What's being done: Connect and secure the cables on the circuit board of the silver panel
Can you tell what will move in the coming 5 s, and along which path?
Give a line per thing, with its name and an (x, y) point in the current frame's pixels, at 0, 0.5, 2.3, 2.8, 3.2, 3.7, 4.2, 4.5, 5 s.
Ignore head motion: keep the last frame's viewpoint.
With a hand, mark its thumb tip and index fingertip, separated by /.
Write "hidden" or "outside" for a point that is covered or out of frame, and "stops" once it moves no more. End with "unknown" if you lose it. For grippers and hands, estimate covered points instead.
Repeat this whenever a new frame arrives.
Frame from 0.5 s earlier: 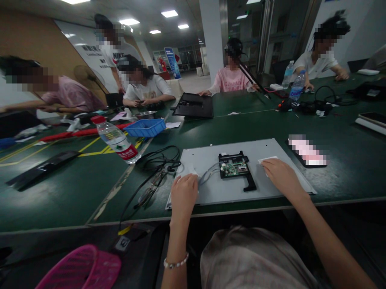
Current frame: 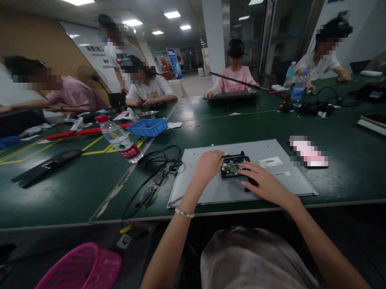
small white tape piece: (224, 157) (227, 152) (228, 150) (228, 150) (228, 150) (229, 148) (227, 150) (224, 155) (225, 156)
right hand: (245, 183)/(238, 172) (244, 186)/(236, 176) (243, 188)/(235, 176) (243, 189)/(236, 178) (244, 186)/(236, 176) (233, 152)/(229, 148) (227, 150)/(226, 151) (226, 156)/(226, 158) (260, 158)/(256, 154)

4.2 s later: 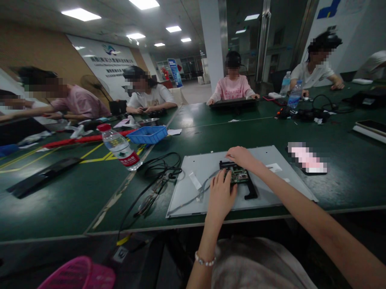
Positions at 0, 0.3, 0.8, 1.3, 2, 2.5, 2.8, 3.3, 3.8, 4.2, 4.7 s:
long white tape strip: (195, 181) (195, 181) (195, 181) (195, 181) (195, 181) (195, 181) (195, 180) (195, 180) (202, 186) (200, 188) (207, 190)
small white tape piece: hidden hidden (260, 164) (260, 171) (252, 172) (252, 173) (252, 174) (252, 178) stops
left hand: (234, 185)/(233, 172) (233, 185)/(233, 172) (234, 185)/(233, 172) (234, 186)/(233, 172) (254, 186)/(254, 177) (255, 188)/(255, 177) (211, 181)/(213, 172) (197, 184)/(200, 183) (205, 195)/(210, 190) (206, 197)/(210, 193) (207, 198)/(210, 192)
right hand: (227, 157)/(227, 158) (226, 163)/(226, 165) (260, 165)/(256, 160) (263, 169)/(259, 169) (253, 175)/(249, 174) (256, 179)/(251, 177) (259, 177)/(254, 175) (260, 177)/(253, 175) (215, 198)/(200, 188) (214, 198)/(202, 189) (215, 197)/(206, 192)

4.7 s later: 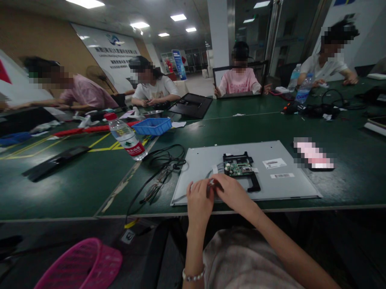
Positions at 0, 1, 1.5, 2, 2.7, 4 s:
long white tape strip: (210, 180) (207, 176) (210, 179) (208, 175) (199, 170) hidden
small white tape piece: (255, 170) (255, 170) (255, 170) (256, 169) (266, 163) (265, 161)
left hand: (210, 188)/(213, 182) (208, 181)/(212, 175) (210, 181)/(211, 175) (220, 190)/(220, 182) (200, 178)/(205, 177) (228, 153)/(230, 151)
right hand: (218, 187)/(209, 182) (214, 200)/(210, 187) (220, 216)/(214, 194) (262, 173)/(255, 167) (273, 169)/(265, 164) (243, 182)/(234, 173)

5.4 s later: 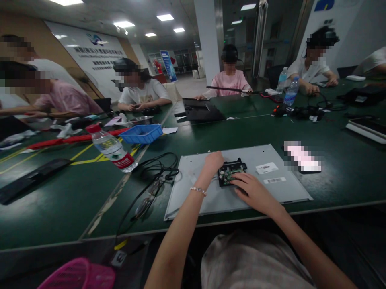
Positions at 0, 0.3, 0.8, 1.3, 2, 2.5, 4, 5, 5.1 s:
left hand: (221, 159)/(220, 159) (221, 156)/(223, 156) (220, 153)/(221, 151) (233, 183)/(229, 170) stops
right hand: (237, 191)/(229, 183) (238, 191)/(229, 183) (238, 191)/(229, 184) (242, 173)/(235, 170) (224, 159)/(223, 158) (227, 157)/(224, 156) (226, 155)/(226, 156) (226, 161)/(223, 162) (225, 160)/(222, 161)

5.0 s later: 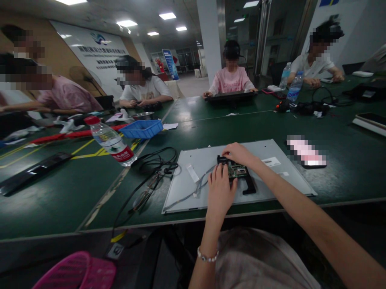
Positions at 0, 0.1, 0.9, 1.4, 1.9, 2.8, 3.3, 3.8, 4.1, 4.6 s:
small white tape piece: hidden hidden hidden (259, 162) (260, 163) (256, 168) (250, 170) stops
left hand: (234, 180)/(228, 166) (234, 180)/(228, 166) (234, 180)/(227, 166) (235, 179)/(231, 165) (246, 184)/(244, 170) (246, 184)/(244, 170) (250, 181)/(249, 168) (253, 182)/(252, 174) (252, 183)/(252, 172) (190, 187)/(196, 177)
right hand: (225, 155)/(222, 156) (225, 154)/(222, 155) (223, 158)/(221, 157) (260, 156)/(256, 153) (263, 163)/(260, 160) (258, 166)/(255, 167) (252, 168)/(250, 168) (254, 172)/(249, 171) (256, 172)/(250, 170) (236, 179)/(228, 178)

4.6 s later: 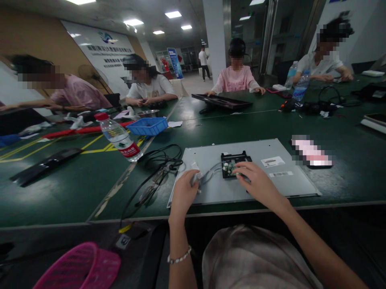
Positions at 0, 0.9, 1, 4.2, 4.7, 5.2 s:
long white tape strip: (197, 171) (206, 175) (206, 175) (210, 174) (207, 168) (201, 170)
small white tape piece: (255, 168) (255, 168) (255, 168) (264, 161) stops
left hand: (194, 182)/(200, 173) (210, 187)/(213, 182) (209, 185)/(212, 179) (224, 211)/(231, 193) (204, 179)/(209, 176) (206, 168)/(207, 168)
right hand: (239, 176)/(232, 174) (217, 187)/(207, 178) (219, 187)/(207, 177) (272, 171)/(264, 163) (268, 174)/(261, 168) (268, 175)/(261, 169)

